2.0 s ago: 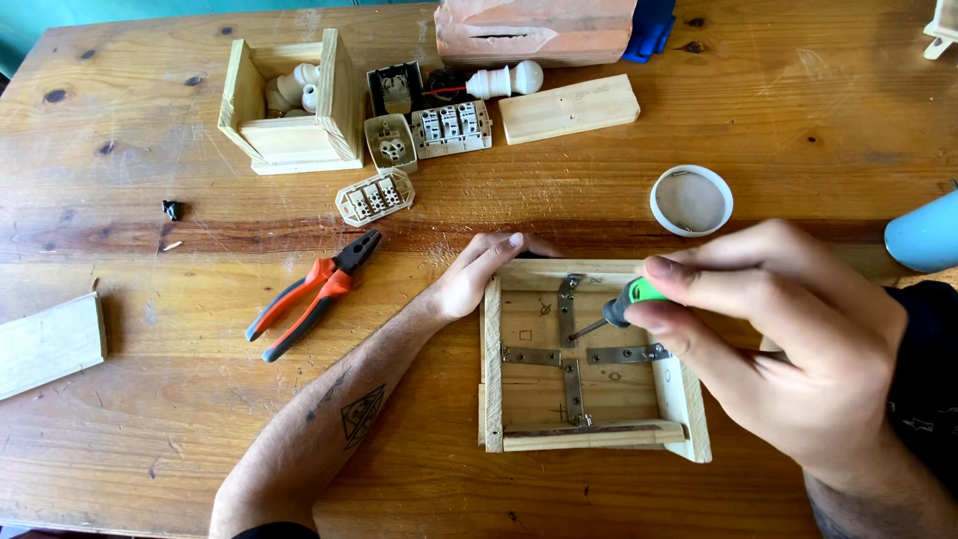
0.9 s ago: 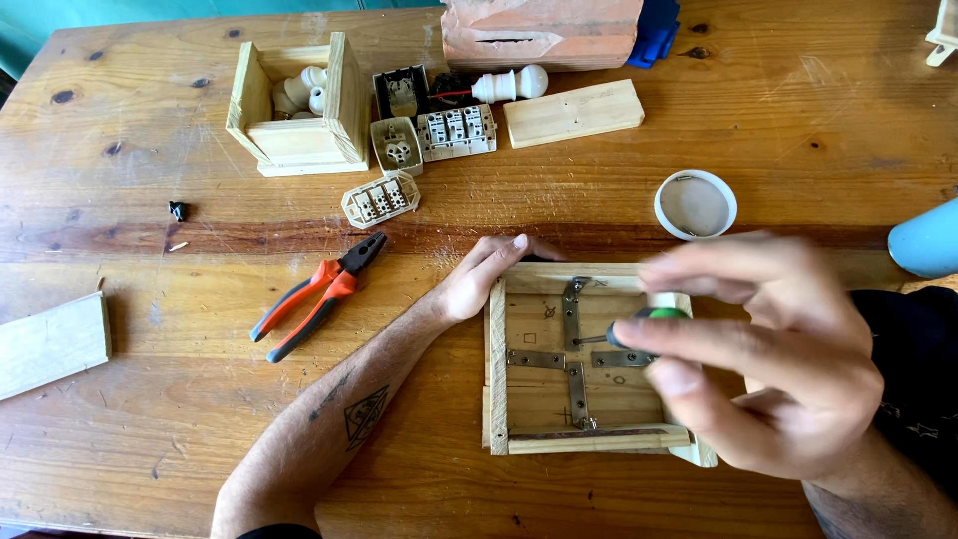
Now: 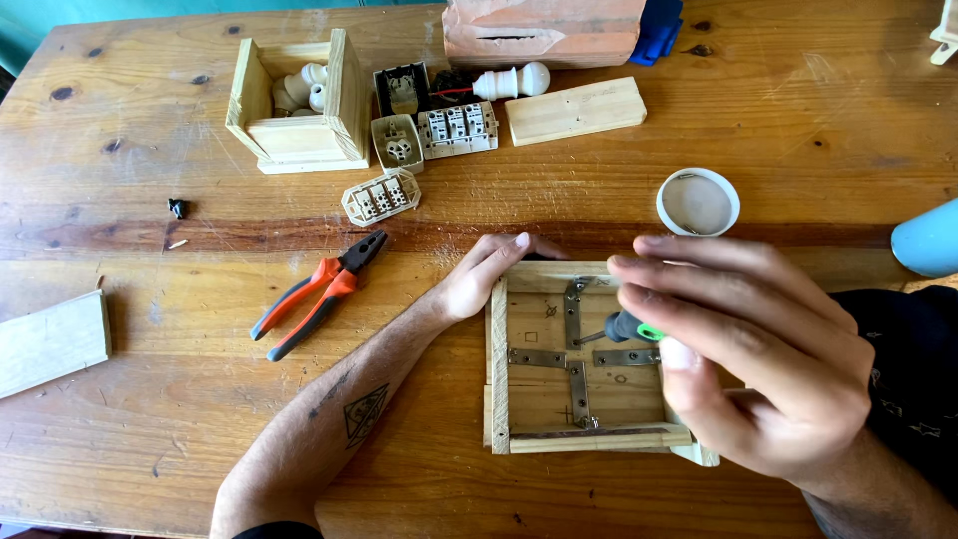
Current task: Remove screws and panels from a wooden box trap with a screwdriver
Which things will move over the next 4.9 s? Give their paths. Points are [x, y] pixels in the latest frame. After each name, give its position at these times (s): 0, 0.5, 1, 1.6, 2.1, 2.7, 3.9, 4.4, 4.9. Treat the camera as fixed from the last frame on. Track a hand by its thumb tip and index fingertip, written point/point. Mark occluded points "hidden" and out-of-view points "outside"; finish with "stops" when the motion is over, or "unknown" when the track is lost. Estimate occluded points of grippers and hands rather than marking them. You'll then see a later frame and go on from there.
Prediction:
green and black screwdriver: [623, 326] [623, 321] [786, 377] [706, 322] [740, 322] [833, 236] [769, 260] [603, 172] [684, 175]
short wooden panel with bracket: [573, 275] [573, 275] [573, 275] [573, 275] [573, 275] [573, 275] [572, 248] [562, 214] [513, 209]
left hand: [529, 234]/[566, 261] [528, 234]/[565, 261] [528, 233]/[566, 259] [528, 235]/[568, 256] [528, 237]/[568, 257] [528, 234]/[567, 259] [519, 222]/[558, 201] [472, 202]/[481, 159] [473, 197]/[489, 161]
right hand: [666, 327]/[632, 289] [638, 330]/[640, 293] [776, 401]/[769, 316] [593, 343]/[583, 324] [619, 326]/[592, 310] [697, 208]/[695, 197] [602, 263]/[596, 241] [570, 195]/[568, 189] [544, 234]/[528, 222]

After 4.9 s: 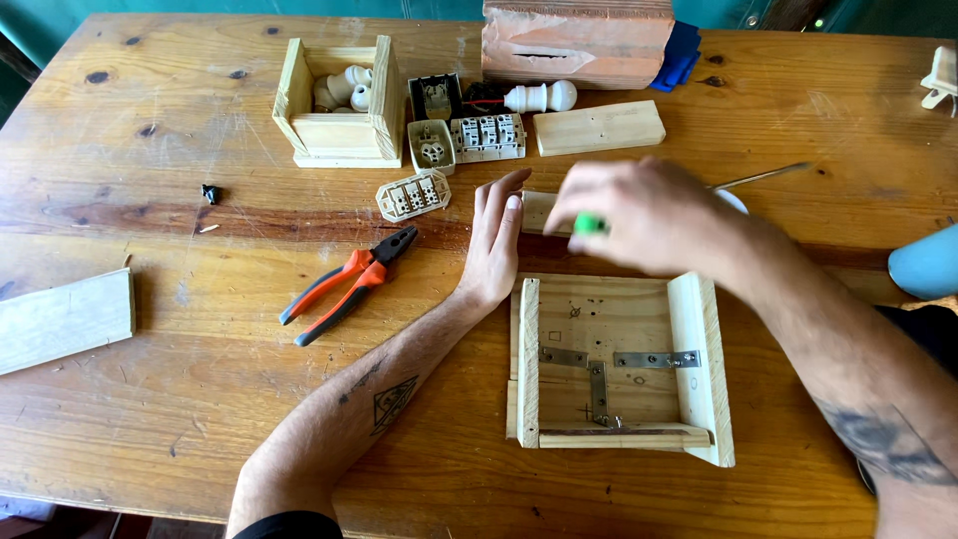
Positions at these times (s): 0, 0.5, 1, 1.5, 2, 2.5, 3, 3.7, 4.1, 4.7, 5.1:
green and black screwdriver: [716, 187] [655, 251] [769, 246] [813, 324] [745, 294] [740, 297] [689, 281] [691, 290] [688, 296] [685, 291] [688, 287]
wooden box trap with metal brackets: [617, 367] [608, 382] [617, 384] stops
short wooden panel with bracket: [546, 213] [584, 217] stops
wooden side panel with bracket: [530, 361] [511, 356] [590, 290] [616, 297] stops
small metal screw: hidden hidden hidden [616, 344] [613, 325] stops
left hand: [512, 198]/[527, 167] [503, 195]/[534, 185] [526, 208]/[581, 238] [552, 240]/[605, 281] [583, 280]/[607, 284] stops
right hand: [580, 235]/[563, 224] [543, 337]/[547, 329] [612, 299]/[632, 293] [698, 348]/[729, 363] [778, 241]/[746, 293] [751, 270]/[732, 308] [709, 265]/[744, 243] [717, 298]/[711, 266] [720, 305]/[718, 257] [722, 294]/[701, 254] [726, 285]/[711, 244]

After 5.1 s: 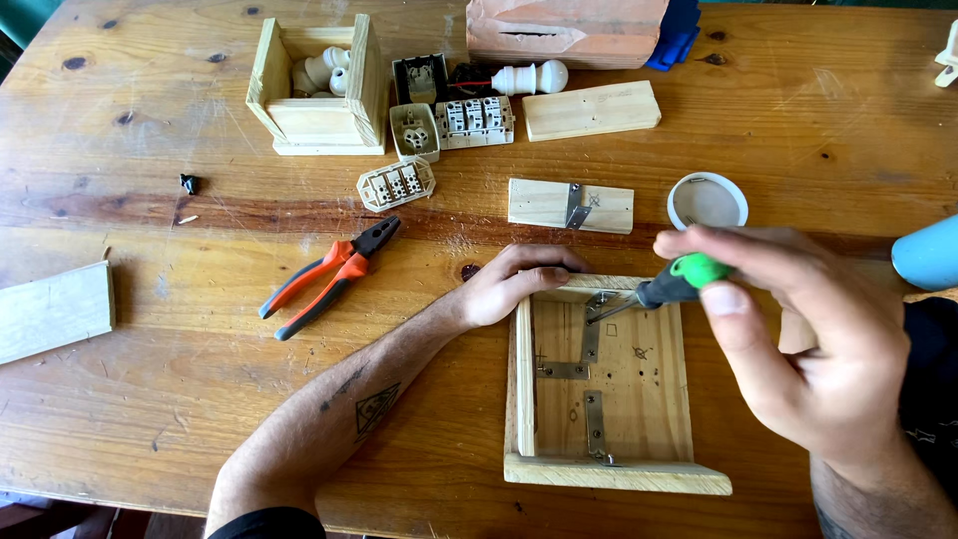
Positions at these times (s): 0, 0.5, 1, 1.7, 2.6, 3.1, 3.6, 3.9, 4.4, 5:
right hand: [704, 286]/[688, 242] [713, 284]/[691, 243] [686, 290]/[694, 258] [708, 290]/[689, 247] [683, 296]/[716, 236] [679, 292]/[704, 253] [673, 294]/[704, 262] [694, 286]/[723, 253] [694, 289]/[720, 254] [701, 287]/[713, 251]

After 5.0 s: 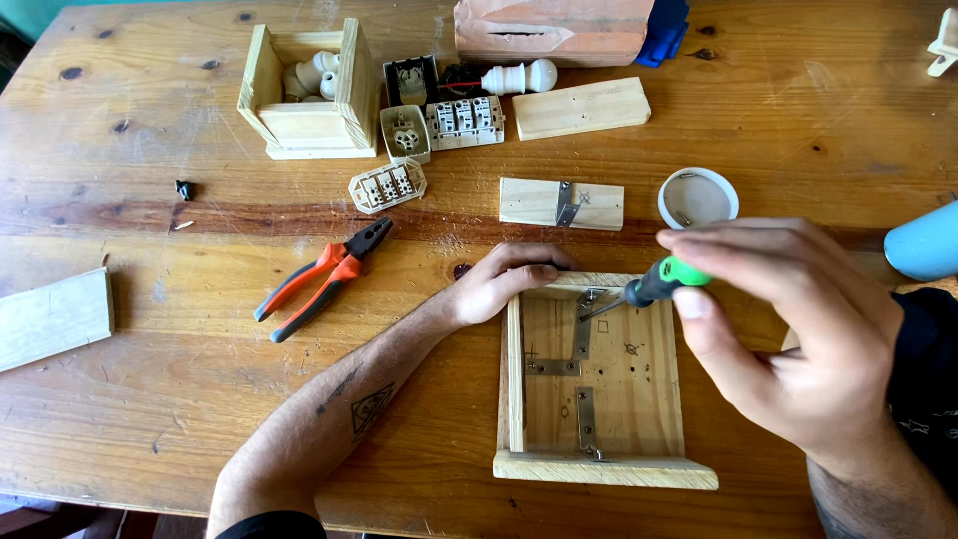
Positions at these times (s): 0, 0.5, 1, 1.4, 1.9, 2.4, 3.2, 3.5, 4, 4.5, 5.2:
green and black screwdriver: [650, 286] [652, 288] [654, 287] [654, 294] [660, 291] [657, 298] [654, 303] [658, 306] [684, 365] [714, 343] [738, 214]
right hand: [677, 281]/[688, 245] [683, 288]/[690, 268] [689, 288]/[684, 254] [691, 303]/[676, 259] [705, 294]/[684, 254] [691, 307]/[687, 269] [689, 305]/[685, 267] [683, 314]/[674, 260] [624, 355]/[631, 343] [604, 320]/[596, 315] [720, 218]/[714, 205]

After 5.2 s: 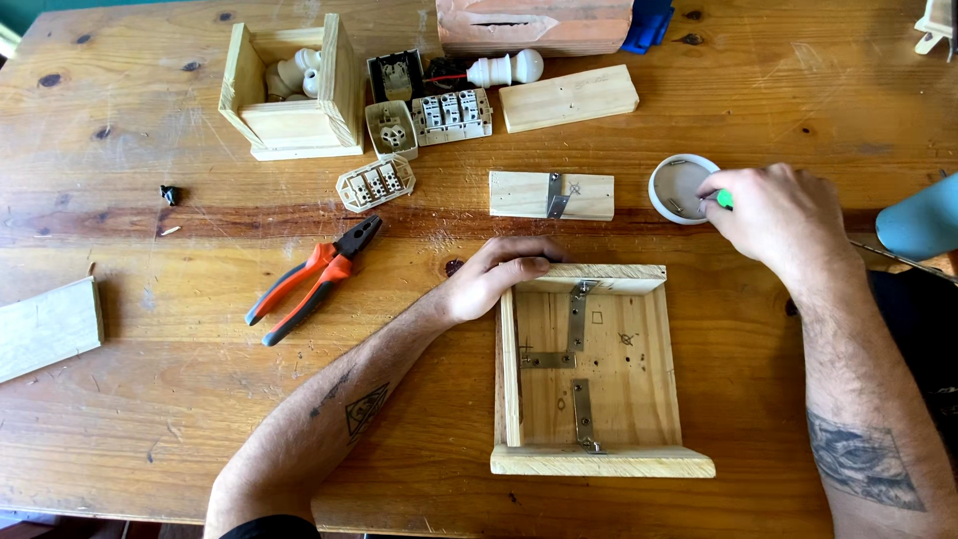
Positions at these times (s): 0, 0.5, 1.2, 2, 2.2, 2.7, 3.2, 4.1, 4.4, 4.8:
green and black screwdriver: [728, 199] [802, 288] [649, 332] [640, 317] [630, 318] [613, 345] [622, 334] [618, 329] [625, 327] [628, 324]
right hand: [709, 205]/[703, 191] [876, 231]/[875, 276] [754, 307]/[731, 347] [676, 322]/[650, 303] [623, 344]/[632, 278] [637, 369]/[615, 324] [653, 347]/[627, 316] [669, 331]/[633, 293] [668, 322]/[639, 283] [652, 327]/[642, 293]

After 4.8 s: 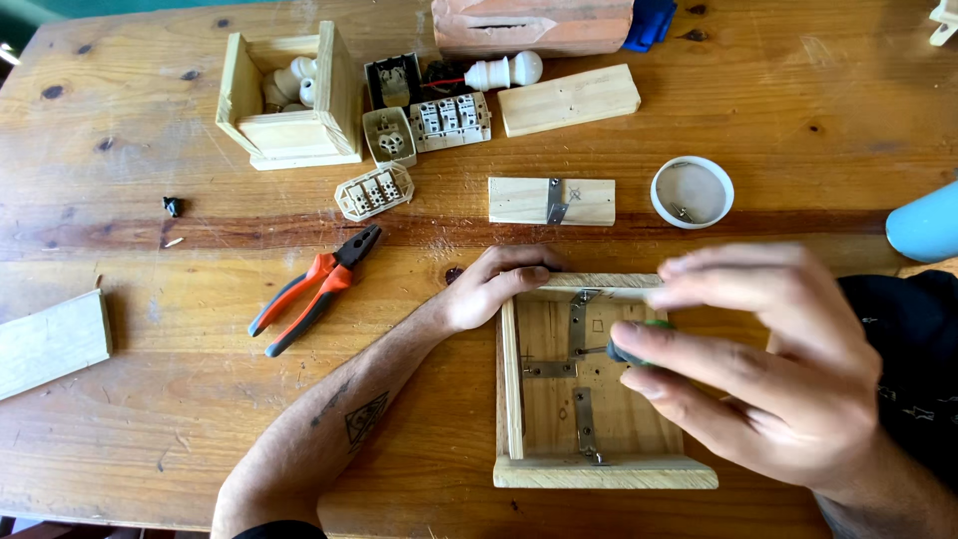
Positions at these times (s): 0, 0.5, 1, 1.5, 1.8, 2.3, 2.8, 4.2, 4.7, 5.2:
green and black screwdriver: [621, 352] [630, 329] [630, 332] [627, 334] [633, 339] [636, 345] [635, 343] [798, 315] [735, 184] [661, 254]
small metal screw: [576, 352] [579, 340] [579, 331] [579, 333] [579, 341] [580, 357] [575, 360] hidden hidden hidden
left hand: [546, 271]/[570, 273] [547, 272]/[570, 274] [546, 273]/[570, 274] [546, 271]/[569, 273] [546, 272]/[571, 275] [547, 271]/[570, 276] [546, 271]/[569, 275] [545, 268]/[567, 271] [545, 270]/[566, 272] [533, 251]/[561, 247]
right hand: [645, 355]/[635, 320] [677, 333]/[648, 302] [638, 353]/[650, 316] [660, 354]/[652, 317] [668, 356]/[659, 329] [675, 352]/[657, 326] [661, 369]/[656, 326] [620, 294]/[608, 281] [690, 193]/[690, 176] [618, 283]/[620, 259]

